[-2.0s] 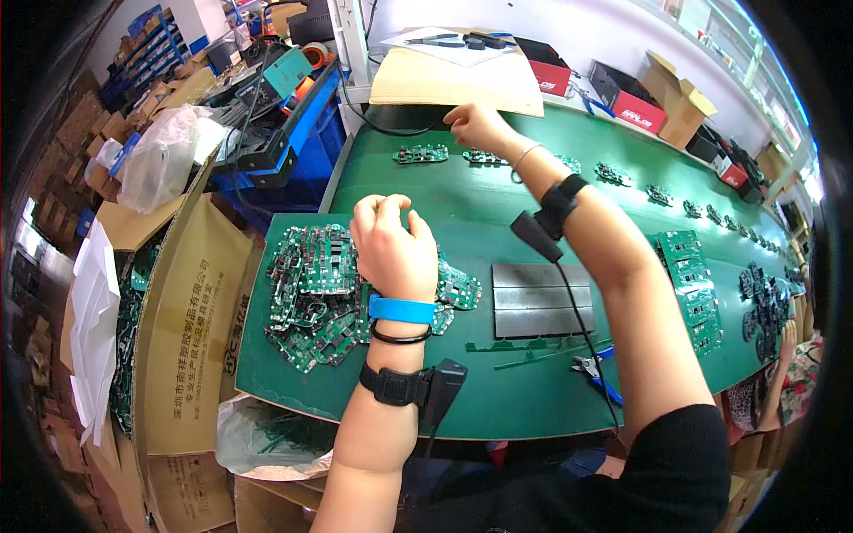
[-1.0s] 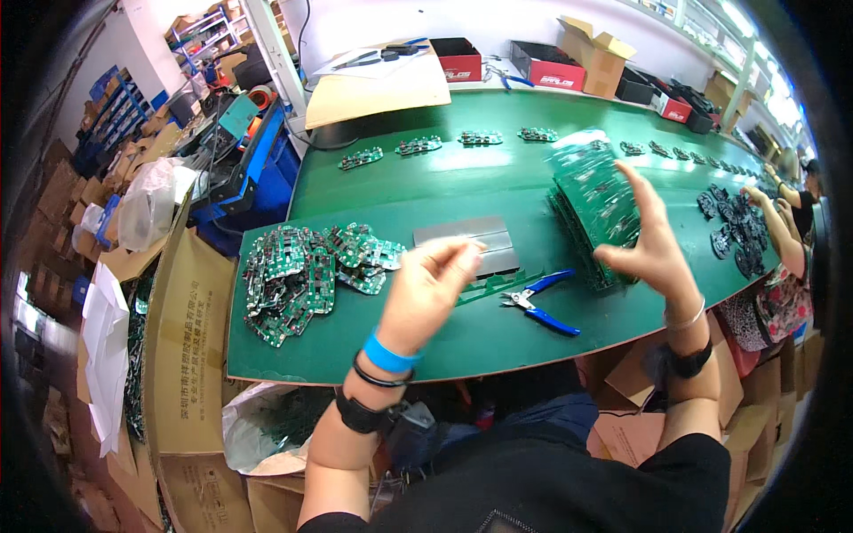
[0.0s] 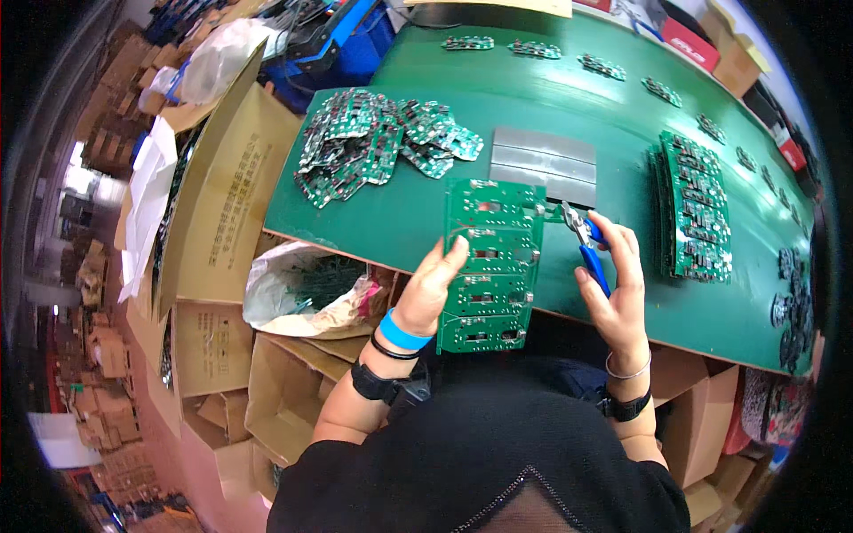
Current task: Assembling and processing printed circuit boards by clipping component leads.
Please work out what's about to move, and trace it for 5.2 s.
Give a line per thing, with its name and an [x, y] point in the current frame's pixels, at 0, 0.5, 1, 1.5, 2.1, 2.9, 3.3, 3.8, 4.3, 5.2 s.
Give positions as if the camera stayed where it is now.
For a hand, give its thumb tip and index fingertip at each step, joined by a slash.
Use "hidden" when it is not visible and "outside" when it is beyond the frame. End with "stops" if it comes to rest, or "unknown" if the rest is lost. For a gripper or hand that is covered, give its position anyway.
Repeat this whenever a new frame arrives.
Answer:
blue-handled flush cutters: [585, 240] [589, 250] [548, 241] [546, 240] [553, 244] [549, 248] [569, 243] [527, 254] [529, 254] [540, 242]
green circuit board panel: [490, 266] [510, 280] [491, 274] [492, 272] [497, 274] [464, 267] [471, 249] [481, 251] [481, 251] [463, 257]
left hand: [464, 236]/[486, 214] [495, 252]/[516, 235] [466, 246]/[487, 222] [473, 250]/[490, 228] [478, 250]/[496, 227] [416, 225]/[468, 209] [419, 218]/[471, 207] [444, 215]/[474, 202] [448, 219]/[472, 205] [415, 211]/[474, 200]
right hand: [580, 273]/[594, 224] [593, 276]/[596, 225] [565, 266]/[567, 214] [563, 267]/[563, 213] [568, 269]/[567, 218] [558, 275]/[562, 226] [569, 267]/[579, 221] [546, 282]/[543, 224] [548, 282]/[544, 226] [554, 268]/[559, 220]

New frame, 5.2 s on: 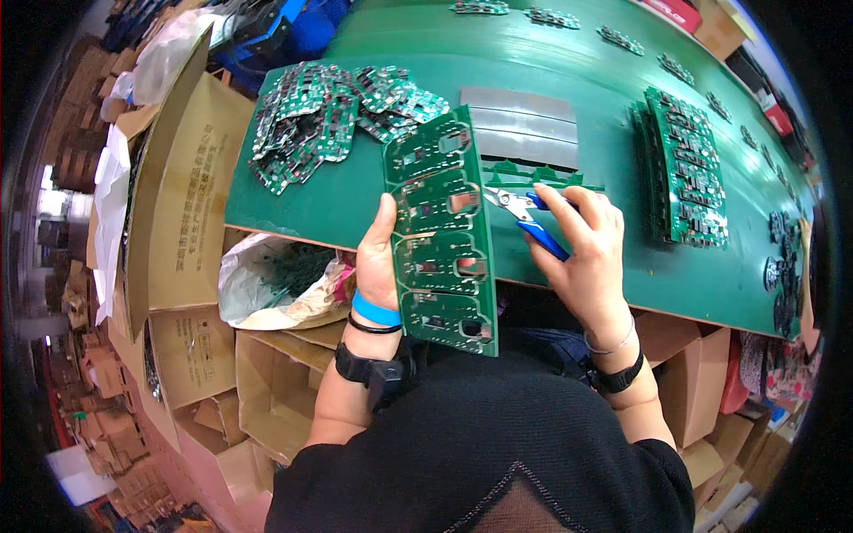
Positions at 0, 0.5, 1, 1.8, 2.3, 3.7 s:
blue-handled flush cutters: [526, 213] [499, 252] [491, 249] [494, 245] [491, 246] [539, 251]
green circuit board panel: [441, 233] [436, 201] [444, 203] [445, 200] hidden [426, 182]
left hand: [384, 187]/[450, 169] [387, 162]/[424, 144] [393, 159]/[428, 142] [396, 158]/[433, 141] unknown
right hand: [543, 241]/[547, 188] [536, 275]/[525, 212] [528, 267]/[517, 210] [532, 264]/[517, 212] [532, 263]/[517, 209] [553, 268]/[553, 210]

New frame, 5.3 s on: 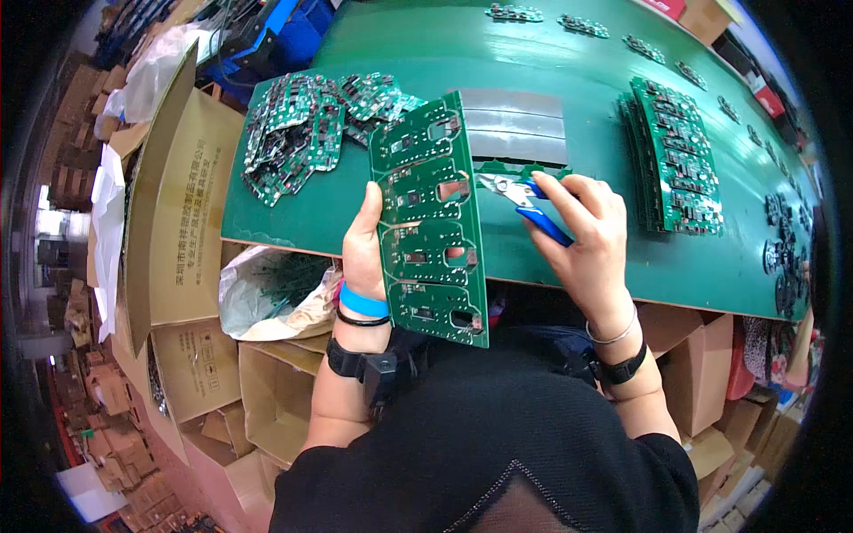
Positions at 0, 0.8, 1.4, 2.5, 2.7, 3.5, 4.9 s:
blue-handled flush cutters: [525, 200] [583, 222] stops
green circuit board panel: [431, 223] [490, 247] [348, 219] [308, 211] [309, 212] [341, 110] [503, 76]
small green circuit board: hidden hidden hidden [335, 129] [324, 136] hidden [600, 5]
left hand: [368, 179]/[435, 159] [433, 180]/[504, 184] [292, 204]/[344, 178] [256, 217]/[289, 181] [256, 217]/[285, 183] [334, 127]/[322, 66] [495, 55]/[499, 33]
right hand: [540, 224]/[541, 176] [539, 226]/[539, 210] [517, 186]/[520, 182] [364, 170]/[372, 99] [360, 179]/[363, 112] [468, 53]/outside [535, 67]/[537, 27]

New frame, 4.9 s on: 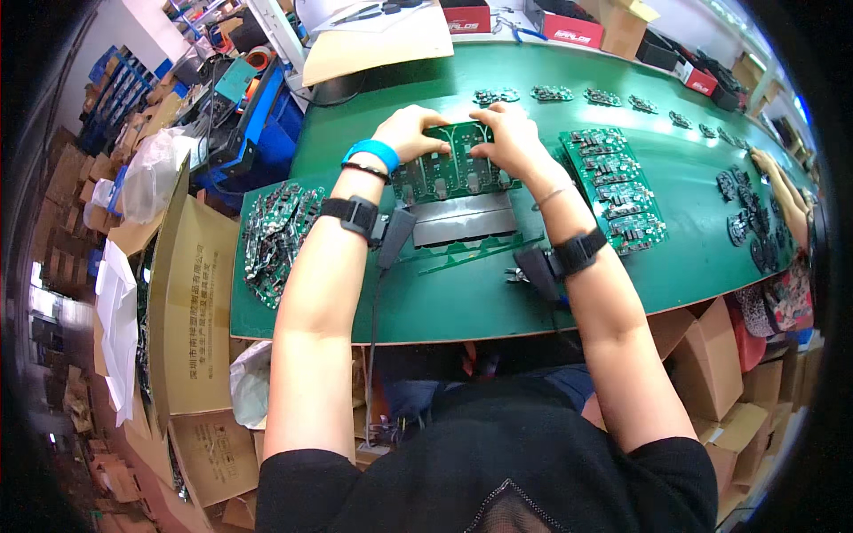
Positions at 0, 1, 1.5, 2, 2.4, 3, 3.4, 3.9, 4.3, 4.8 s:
green circuit board panel: [453, 163] [463, 204] [454, 188] [436, 178] [445, 178] [449, 177] hidden hidden hidden hidden
small green circuit board: hidden hidden hidden hidden hidden hidden [459, 108] [444, 187] [396, 146] [403, 138]
small green circuit board: hidden hidden hidden hidden hidden hidden [421, 150] [398, 162] [344, 148] [354, 144]
small green circuit board: hidden hidden hidden hidden hidden hidden [400, 179] [415, 227] [389, 193] [399, 185]
thin green board edge strip: hidden [471, 252] [472, 257] [461, 267] stops
thin green board edge strip: hidden hidden hidden hidden hidden hidden [463, 199] [454, 197] [446, 196] [460, 251]
left hand: [444, 145]/[444, 123] [444, 166]/[447, 167] [434, 158]/[437, 160] [419, 131]/[437, 157] [433, 174]/[431, 163] [427, 143]/[425, 152] [397, 131]/[398, 137] [409, 160]/[419, 155] [359, 137]/[363, 133] [363, 132]/[373, 129]
right hand: [478, 148]/[473, 111] [537, 226]/[531, 228] [535, 246]/[533, 242] [497, 170]/[492, 156] [482, 159]/[483, 149] [460, 149]/[472, 147] [462, 91]/[467, 89] [398, 122]/[405, 117] [467, 195]/[464, 189] [436, 126]/[438, 119]

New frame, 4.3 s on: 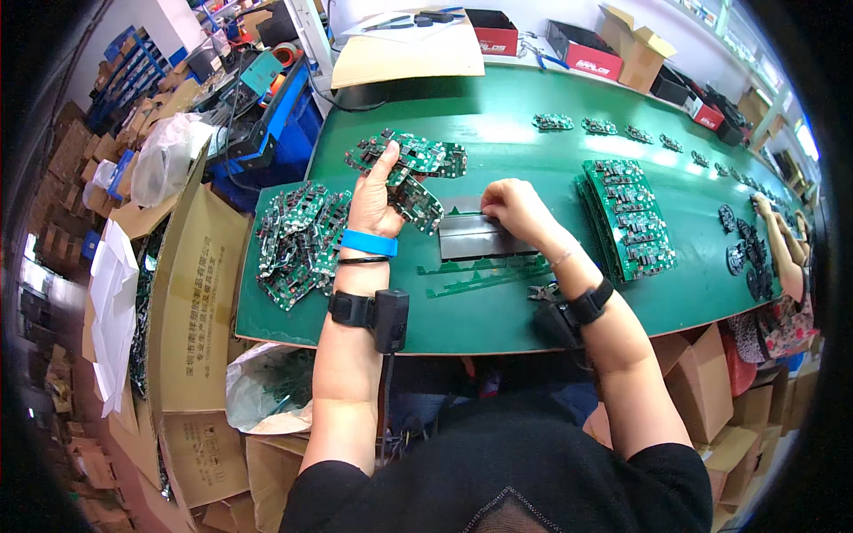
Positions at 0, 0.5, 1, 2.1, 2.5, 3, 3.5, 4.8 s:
small green circuit board: [433, 157] [441, 151] [510, 117] [476, 118] stops
small green circuit board: [377, 153] [392, 151] [402, 179] [375, 192] [395, 136] [411, 118] stops
small green circuit board: [416, 204] [426, 197] [427, 215] [422, 211] [388, 195] [385, 198] [283, 284] hidden
thin green board edge strip: [469, 212] [485, 267] stops
left hand: [393, 144]/[395, 141] [396, 140]/[405, 138] [405, 162]/[404, 158] [371, 163]/[389, 158] [397, 173]/[390, 165] [346, 147]/[343, 146] [235, 261]/[236, 260] [300, 297]/[257, 284]
right hand: [488, 213]/[485, 207] [467, 143]/[469, 135] [525, 102]/[523, 100] [394, 164]/[389, 162] [403, 118]/[406, 113] [462, 119]/[450, 108] [640, 224]/[623, 196] [629, 239]/[637, 201]

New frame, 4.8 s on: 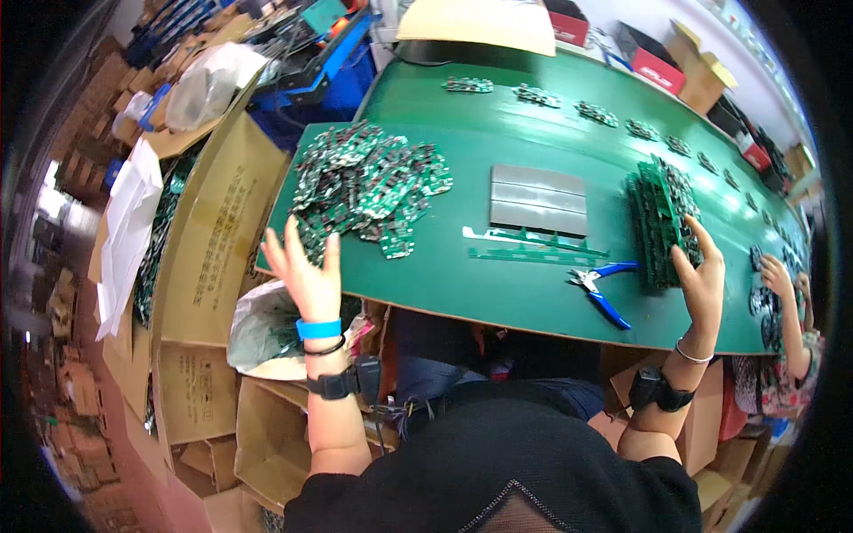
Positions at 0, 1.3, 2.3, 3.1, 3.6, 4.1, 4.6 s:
blue-handled flush cutters: [598, 285] [588, 297] [534, 267] [540, 267] [538, 269] [538, 279] [527, 287]
green circuit board panel: hidden [450, 274] [486, 298] [491, 302] [487, 299] [457, 293] [471, 280]
left hand: [333, 238]/[290, 217] [397, 236]/[451, 226] [465, 269]/[487, 244] [460, 266]/[491, 247] [453, 271]/[486, 255] [402, 255]/[464, 238] [422, 251]/[484, 246]
right hand: [675, 249]/[688, 215] [589, 319]/[611, 279] [553, 293]/[555, 241] [556, 291]/[560, 242] [550, 291]/[556, 248] [549, 303]/[555, 261] [543, 313]/[548, 261]

